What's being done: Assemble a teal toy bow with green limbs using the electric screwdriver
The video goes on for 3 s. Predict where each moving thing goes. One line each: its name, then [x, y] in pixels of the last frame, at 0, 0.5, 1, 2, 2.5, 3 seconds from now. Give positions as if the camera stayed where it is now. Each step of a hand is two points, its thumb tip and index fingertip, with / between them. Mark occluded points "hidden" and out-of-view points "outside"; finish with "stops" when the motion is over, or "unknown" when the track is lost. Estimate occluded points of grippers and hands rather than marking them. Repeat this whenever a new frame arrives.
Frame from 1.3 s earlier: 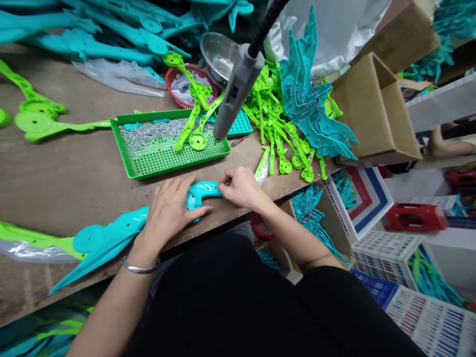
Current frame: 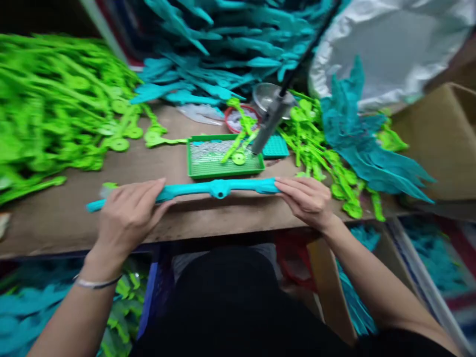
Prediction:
teal toy bow with green limbs: [219, 188] [214, 184] [201, 205] [197, 208] [193, 215] [201, 236]
hand tool with white and red wrapped handle: hidden hidden hidden [387, 136] [389, 134] outside
left hand: [169, 204]/[169, 183] [142, 200]/[148, 188] [224, 224]/[230, 215] [250, 211]/[243, 200] [251, 215]/[242, 198] [250, 230]/[243, 221]
right hand: [279, 192]/[270, 186] [277, 188]/[270, 180] [254, 227]/[254, 223] [391, 141]/[399, 151] [399, 136]/[404, 146] [475, 115]/[433, 143]

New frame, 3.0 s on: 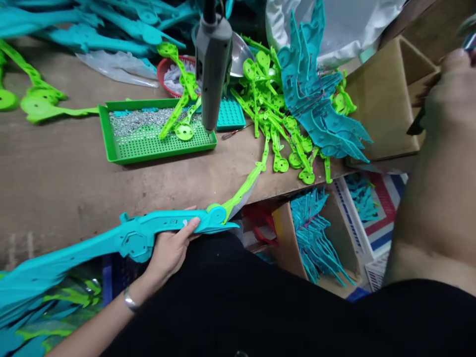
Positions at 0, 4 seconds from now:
hand tool with white and red wrapped handle: [469, 44] [103, 237]
right hand: [420, 63]/[379, 101] [130, 236]/[121, 230]

